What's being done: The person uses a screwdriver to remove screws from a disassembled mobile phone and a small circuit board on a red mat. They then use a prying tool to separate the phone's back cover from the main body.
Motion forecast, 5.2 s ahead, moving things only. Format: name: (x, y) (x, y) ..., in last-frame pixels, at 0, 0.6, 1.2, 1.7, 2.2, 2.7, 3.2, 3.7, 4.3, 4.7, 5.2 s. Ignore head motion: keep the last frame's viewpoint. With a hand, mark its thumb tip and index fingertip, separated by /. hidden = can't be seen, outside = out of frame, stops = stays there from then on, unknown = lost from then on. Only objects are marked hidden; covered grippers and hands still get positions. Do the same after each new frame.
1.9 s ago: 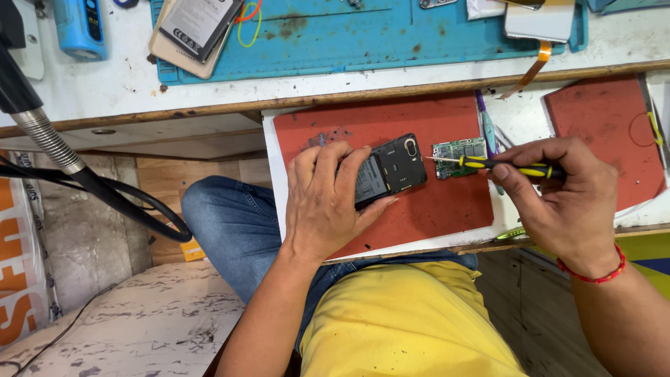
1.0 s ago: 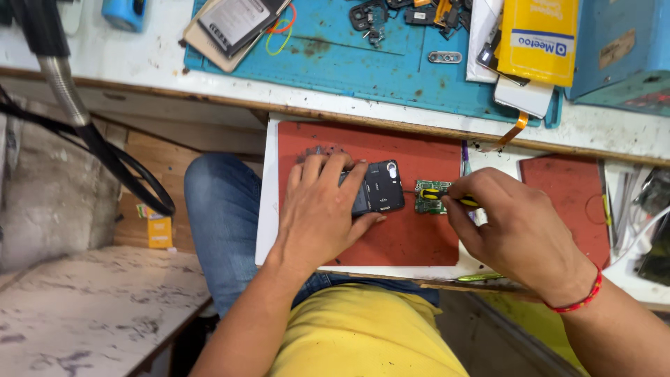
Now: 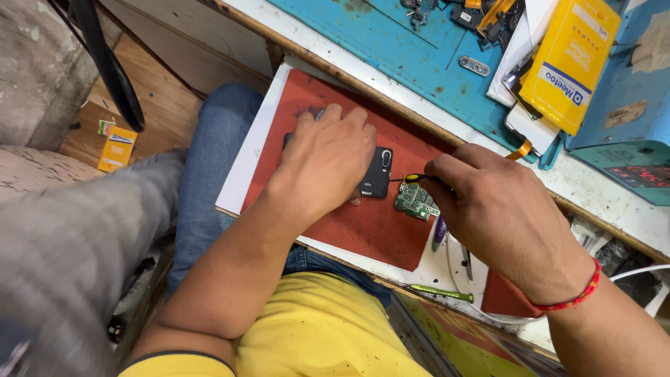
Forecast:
black and yellow screwdriver: (423, 179) (409, 181) (428, 177) (416, 181) (405, 186) (419, 192) (420, 190) (421, 189) (453, 219) (444, 225) (441, 225)
black phone with open back: (354, 168) (344, 167) (334, 162) (334, 162) (334, 162) (364, 170) (352, 171) (348, 172) (344, 172) stops
left hand: (353, 193)/(354, 145) (360, 200)/(360, 144) (401, 204)/(418, 175) (420, 197)/(423, 186) (414, 194)/(416, 177) (370, 218)/(385, 155) (373, 206)/(383, 179) (381, 197)/(384, 185) (372, 188)/(381, 182) (367, 189)/(373, 178) (316, 105)/(314, 100)
right hand: (424, 186)/(433, 178) (427, 196)/(432, 191) (401, 173)/(429, 128) (422, 171)/(429, 132) (416, 181)/(423, 129) (421, 195)/(441, 197) (409, 208)/(416, 188) (412, 202)/(425, 184) (442, 224)/(459, 212) (434, 230)/(450, 221) (439, 229)/(462, 231)

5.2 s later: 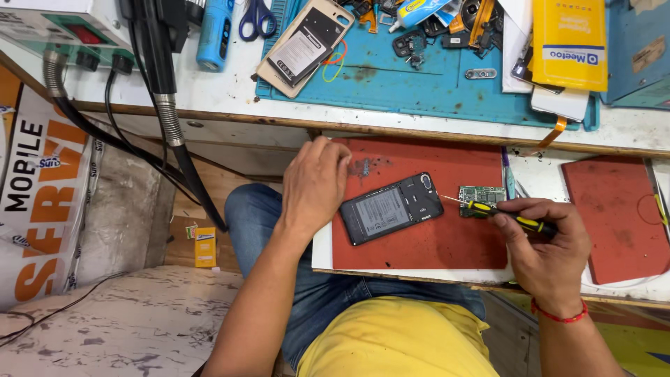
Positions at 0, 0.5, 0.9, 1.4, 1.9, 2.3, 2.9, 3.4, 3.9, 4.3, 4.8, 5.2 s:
black and yellow screwdriver: (502, 215) (498, 210) (506, 168) (528, 182) (445, 211) (476, 188) (491, 205) (485, 208) (445, 221) (432, 229) (418, 275) (425, 249)
black phone with open back: (390, 208) (390, 208) (402, 204) (399, 206) (396, 216) (410, 196) (396, 201) (402, 198) stops
left hand: (349, 158)/(346, 155) (365, 172)/(366, 161) (422, 234)/(395, 181) (410, 244)/(377, 192) (407, 255)/(382, 206) (399, 258)/(365, 201) (384, 251)/(358, 206) (394, 249)/(382, 215) (388, 246)/(381, 227) stops
right hand: (502, 219)/(526, 213) (503, 216)/(529, 208) (503, 163)/(553, 146) (495, 185)/(525, 160) (420, 230)/(442, 200) (447, 206)/(478, 190) (518, 192)/(499, 190) (477, 203)/(477, 196) (437, 220)/(479, 214) (422, 228)/(459, 225) (412, 269)/(405, 246) (413, 249)/(453, 258)

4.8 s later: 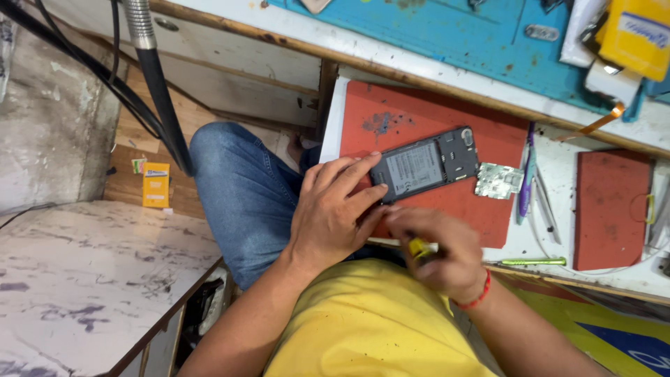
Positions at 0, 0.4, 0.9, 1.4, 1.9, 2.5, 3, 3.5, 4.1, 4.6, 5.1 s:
black and yellow screwdriver: (419, 248) (430, 222) (451, 214) (439, 199) (439, 199) (461, 204) (479, 176) (444, 166) (434, 162) (394, 149) hidden
left hand: (384, 212)/(382, 190) (387, 210)/(382, 190) (386, 212)/(376, 157) (388, 209)/(381, 158) (389, 209)/(385, 180) (391, 210)/(393, 199) (376, 127)/(385, 119) (395, 213)/(367, 157) (394, 213)/(371, 158) (394, 209)/(372, 154) (392, 206)/(371, 151)
right hand: (404, 239)/(415, 218) (411, 219)/(462, 236) (430, 213)/(486, 199) (442, 223)/(453, 180) (439, 220)/(449, 169) (466, 220)/(475, 199) (490, 201)/(490, 185) (433, 173)/(452, 167) (428, 168)/(439, 161) (421, 153)/(399, 140) (423, 150)/(415, 137)

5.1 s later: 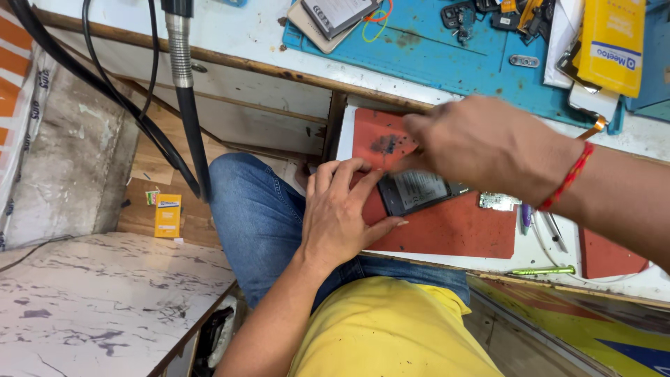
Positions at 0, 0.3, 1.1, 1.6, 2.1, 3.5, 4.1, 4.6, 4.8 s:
black and yellow screwdriver: hidden hidden hidden (473, 164) (447, 187) (393, 167) stops
black phone with open back: (424, 182) (420, 188) (423, 188) (429, 183) (429, 183) (420, 189) (416, 192) stops
left hand: (402, 223)/(379, 172) (402, 224)/(377, 173) (390, 182)/(387, 171) (391, 173)/(390, 166) (375, 181)/(374, 162) (394, 224)/(377, 190) (391, 224)/(376, 190) (391, 226)/(374, 193) (398, 222)/(370, 185)
right hand: (427, 169)/(419, 158) (420, 174)/(397, 166) (424, 177)/(394, 164) (466, 173)/(479, 152) (442, 195)/(453, 185) (412, 181)/(425, 163) (397, 179)/(387, 170) (410, 187)/(409, 178) (391, 182)/(404, 150)

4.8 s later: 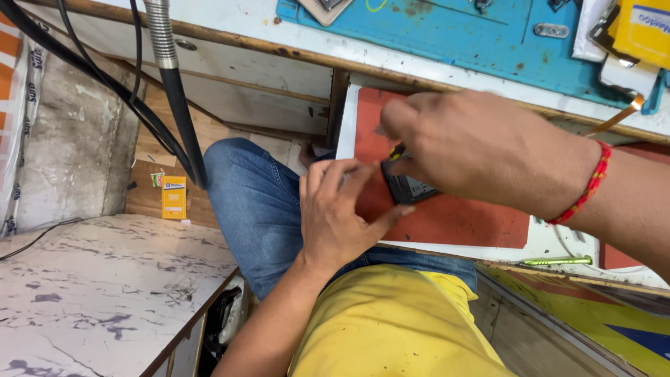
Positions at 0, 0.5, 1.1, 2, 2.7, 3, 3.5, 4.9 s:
black and yellow screwdriver: (397, 153) (445, 151) (500, 148) (491, 187) (449, 176) (445, 178) (413, 187) (413, 181)
black phone with open back: (424, 178) (425, 178) (438, 167) stops
left hand: (405, 207)/(376, 168) (393, 180)/(381, 162) (394, 150)/(390, 143) (399, 221)/(386, 177) (404, 216)/(384, 174) (404, 217)/(384, 176) (396, 207)/(387, 162) (405, 186)/(407, 164)
right hand: (398, 167)/(413, 131) (414, 168)/(402, 149) (506, 152)/(538, 141) (476, 185)/(545, 179) (429, 179)/(486, 173) (429, 183)/(484, 180) (394, 187)/(425, 181) (399, 206)/(430, 179)

